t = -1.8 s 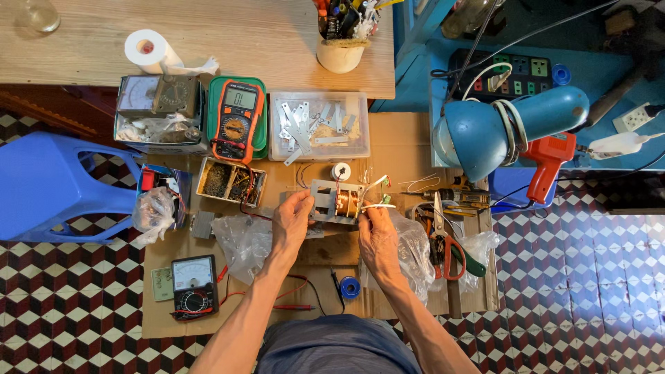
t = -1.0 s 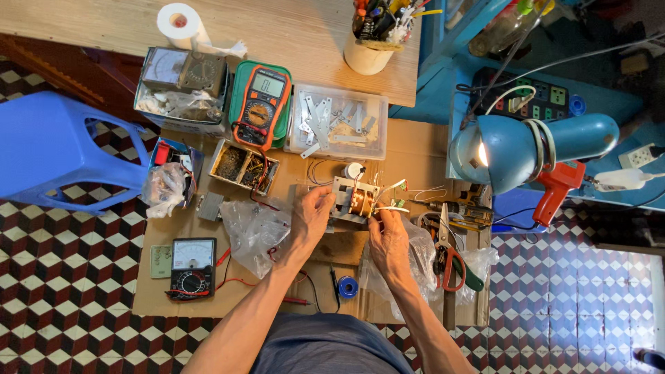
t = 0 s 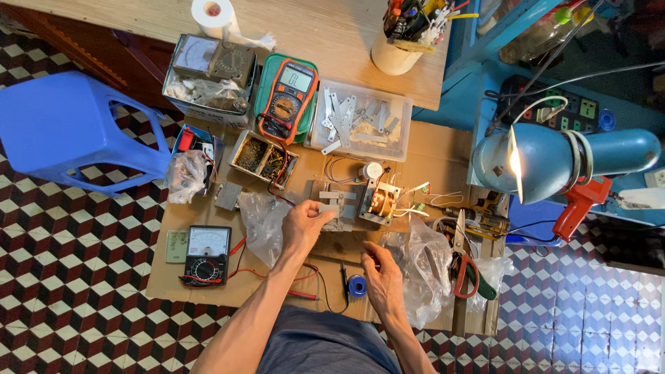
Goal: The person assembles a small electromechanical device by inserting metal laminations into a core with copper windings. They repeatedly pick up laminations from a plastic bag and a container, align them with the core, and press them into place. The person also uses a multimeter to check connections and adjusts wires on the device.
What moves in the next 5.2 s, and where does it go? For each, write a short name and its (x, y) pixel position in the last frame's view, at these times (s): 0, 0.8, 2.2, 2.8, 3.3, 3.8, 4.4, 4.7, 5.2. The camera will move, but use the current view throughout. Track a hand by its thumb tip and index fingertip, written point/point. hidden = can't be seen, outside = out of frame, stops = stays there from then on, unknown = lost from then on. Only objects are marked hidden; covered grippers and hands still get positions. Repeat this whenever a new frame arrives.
E-shaped metal lamination: (331, 204) (283, 201) (348, 211) (357, 213) (373, 206) (373, 197) (370, 196) (376, 197) hidden
E-shaped metal lamination: (348, 206) (344, 195) (420, 219) (418, 215) (415, 214) hidden hidden hidden hidden
left hand: (333, 212)/(322, 208) (289, 199)/(290, 196) (337, 198)/(334, 191) (348, 204)/(348, 189) (368, 195)/(361, 191) (366, 187)/(360, 186) (364, 184)/(360, 184) (367, 191)/(367, 192) (352, 186)/(350, 169)
right hand: (365, 255)/(365, 243) (316, 231)/(332, 201) (434, 232)/(429, 227) (433, 225)/(430, 221) (426, 222)/(422, 221) (412, 226)/(414, 215) (402, 226)/(406, 216) (400, 228)/(404, 215) (406, 230)/(407, 213)

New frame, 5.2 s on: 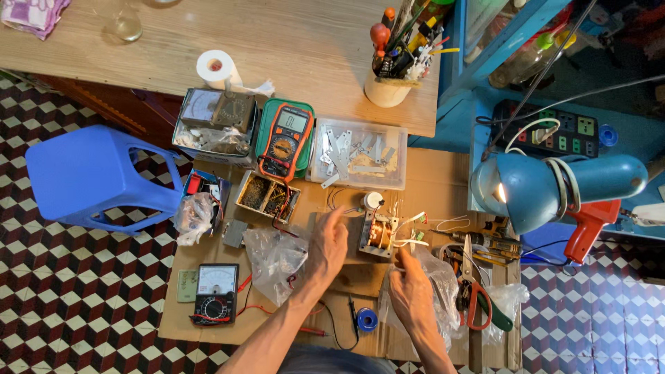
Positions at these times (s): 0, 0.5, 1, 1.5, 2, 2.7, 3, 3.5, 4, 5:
E-shaped metal lamination: hidden hidden hidden (404, 121) (436, 157) (489, 297) (435, 335) (430, 293) (421, 258) (409, 251)
left hand: (341, 226)/(339, 209) (370, 152)/(368, 139) (375, 136)/(366, 116) (367, 141)/(355, 125) (350, 152)/(360, 132) (404, 253)/(401, 233) (421, 348)/(421, 349) (402, 304)/(393, 292) (389, 265)/(378, 243) (371, 262)/(369, 237)
right hand: (397, 269)/(398, 251) (446, 174)/(443, 169) (400, 137)/(408, 123) (413, 131)/(418, 128) (449, 162)/(453, 164) (519, 291)/(518, 293) (458, 320)/(454, 305) (445, 305)/(436, 301) (436, 268)/(427, 264) (416, 269)/(415, 259)

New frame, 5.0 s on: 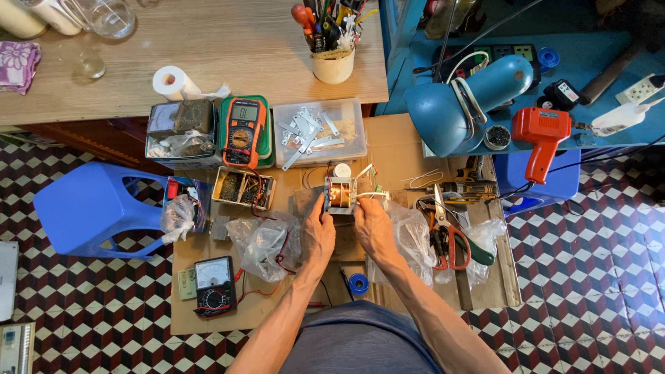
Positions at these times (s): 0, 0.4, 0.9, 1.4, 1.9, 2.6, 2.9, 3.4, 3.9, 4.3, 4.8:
stack of metal laminations: hidden hidden (403, 251) (403, 251) (399, 252) (399, 252) (411, 255) (428, 252) (444, 285) (328, 107) (269, 77)
left hand: (325, 214)/(321, 195) (321, 226)/(312, 202) (430, 254)/(410, 253) (388, 259)/(390, 258) (390, 257)/(390, 257) (386, 251)/(386, 252) (393, 254)/(393, 254) (395, 247)/(391, 245) (391, 244)/(391, 238) (326, 98)/(322, 90) (258, 74)/(259, 76)
right hand: (359, 209)/(359, 202) (378, 247)/(375, 227) (454, 244)/(454, 244) (490, 239)/(489, 235) (396, 256)/(405, 240) (399, 250)/(397, 244) (418, 246)/(415, 236) (438, 240)/(435, 228) (452, 268)/(443, 263) (337, 100)/(337, 98) (308, 115)/(307, 112)

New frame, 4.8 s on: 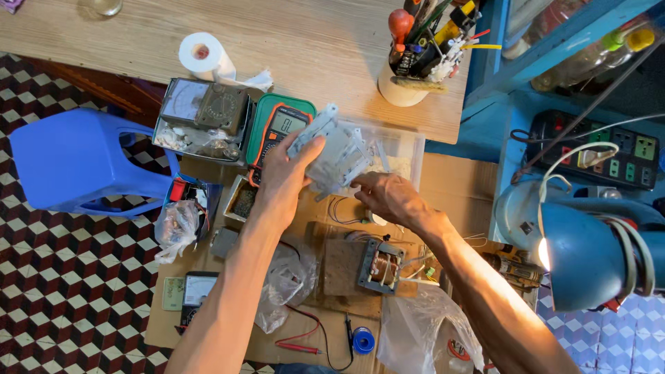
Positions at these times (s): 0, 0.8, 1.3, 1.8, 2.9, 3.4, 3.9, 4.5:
stack of metal laminations: (332, 153) (383, 177) (385, 178) (388, 180) (373, 174) (381, 181) (388, 176) (388, 176)
E-shaped metal lamination: hidden hidden hidden hidden (361, 143) (347, 146) (353, 166) (352, 364)
dark E-shaped metal lamination: hidden hidden hidden hidden (356, 135) (330, 131) (343, 150) (315, 331)
left hand: (319, 148)/(316, 138) (346, 160)/(337, 146) (325, 184)/(319, 171) (367, 193)/(382, 159) (347, 148)/(346, 146) (329, 144)/(328, 145) (347, 166)/(342, 167) (311, 362)/(317, 345)
right hand: (362, 192)/(360, 184) (385, 166)/(384, 164) (397, 170)/(394, 171) (403, 181)/(406, 172) (395, 171)/(397, 161) (403, 176)/(400, 160) (351, 194)/(356, 151) outside/(375, 344)

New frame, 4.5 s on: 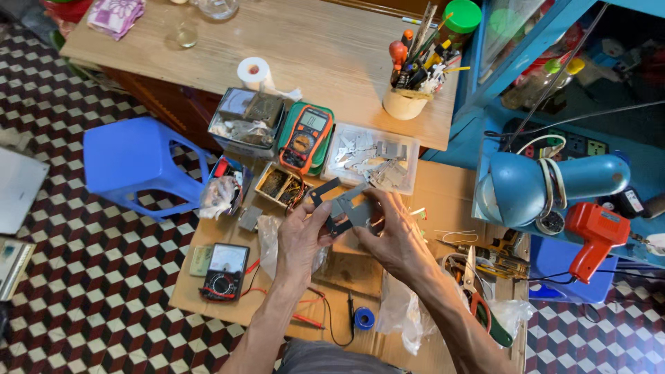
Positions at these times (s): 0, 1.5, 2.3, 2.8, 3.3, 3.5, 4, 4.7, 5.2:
E-shaped metal lamination: (351, 210) (352, 291) (330, 224) (353, 212) (362, 210) (361, 212) (363, 215) (373, 214) hidden
dark E-shaped metal lamination: (327, 199) (343, 152) stops
left hand: (324, 204)/(328, 207) (330, 136)/(330, 128) (320, 218)/(321, 216) (343, 207)/(344, 200) (354, 200)/(356, 195) (355, 202)/(355, 196) (354, 205)/(357, 200) (365, 231)/(364, 202) (390, 177)/(399, 150)
right hand: (357, 231)/(367, 193) (364, 291)/(371, 281) (389, 260)/(389, 254) (396, 243)/(397, 234) (389, 240)/(391, 229) (385, 243)/(392, 232) (381, 246)/(395, 231) (384, 246)/(394, 230) (465, 233)/(464, 227)

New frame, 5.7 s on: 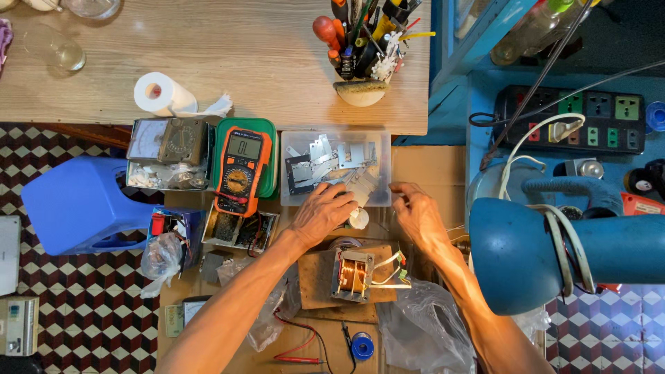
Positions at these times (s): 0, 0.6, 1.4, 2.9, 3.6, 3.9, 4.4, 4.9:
E-shaped metal lamination: (351, 194) (315, 197) (261, 284) (307, 339) (303, 346) (303, 347) (302, 352) (301, 315)
E-shaped metal lamination: (356, 155) (356, 152) (472, 345) (376, 285) (375, 286) (371, 288) (357, 292) hidden
left hand: (347, 215)/(353, 203) (288, 198)/(295, 196) (246, 298)/(241, 283) (293, 325)/(302, 307) (286, 328)/(299, 315) (287, 328)/(300, 319) (286, 333)/(301, 325) (287, 302)/(292, 281)
right hand: (399, 197)/(394, 185) (370, 170)/(362, 152) outside (381, 334)/(380, 318) (382, 339)/(383, 318) (375, 342)/(376, 321) (351, 354)/(356, 336) (351, 350)/(359, 329)

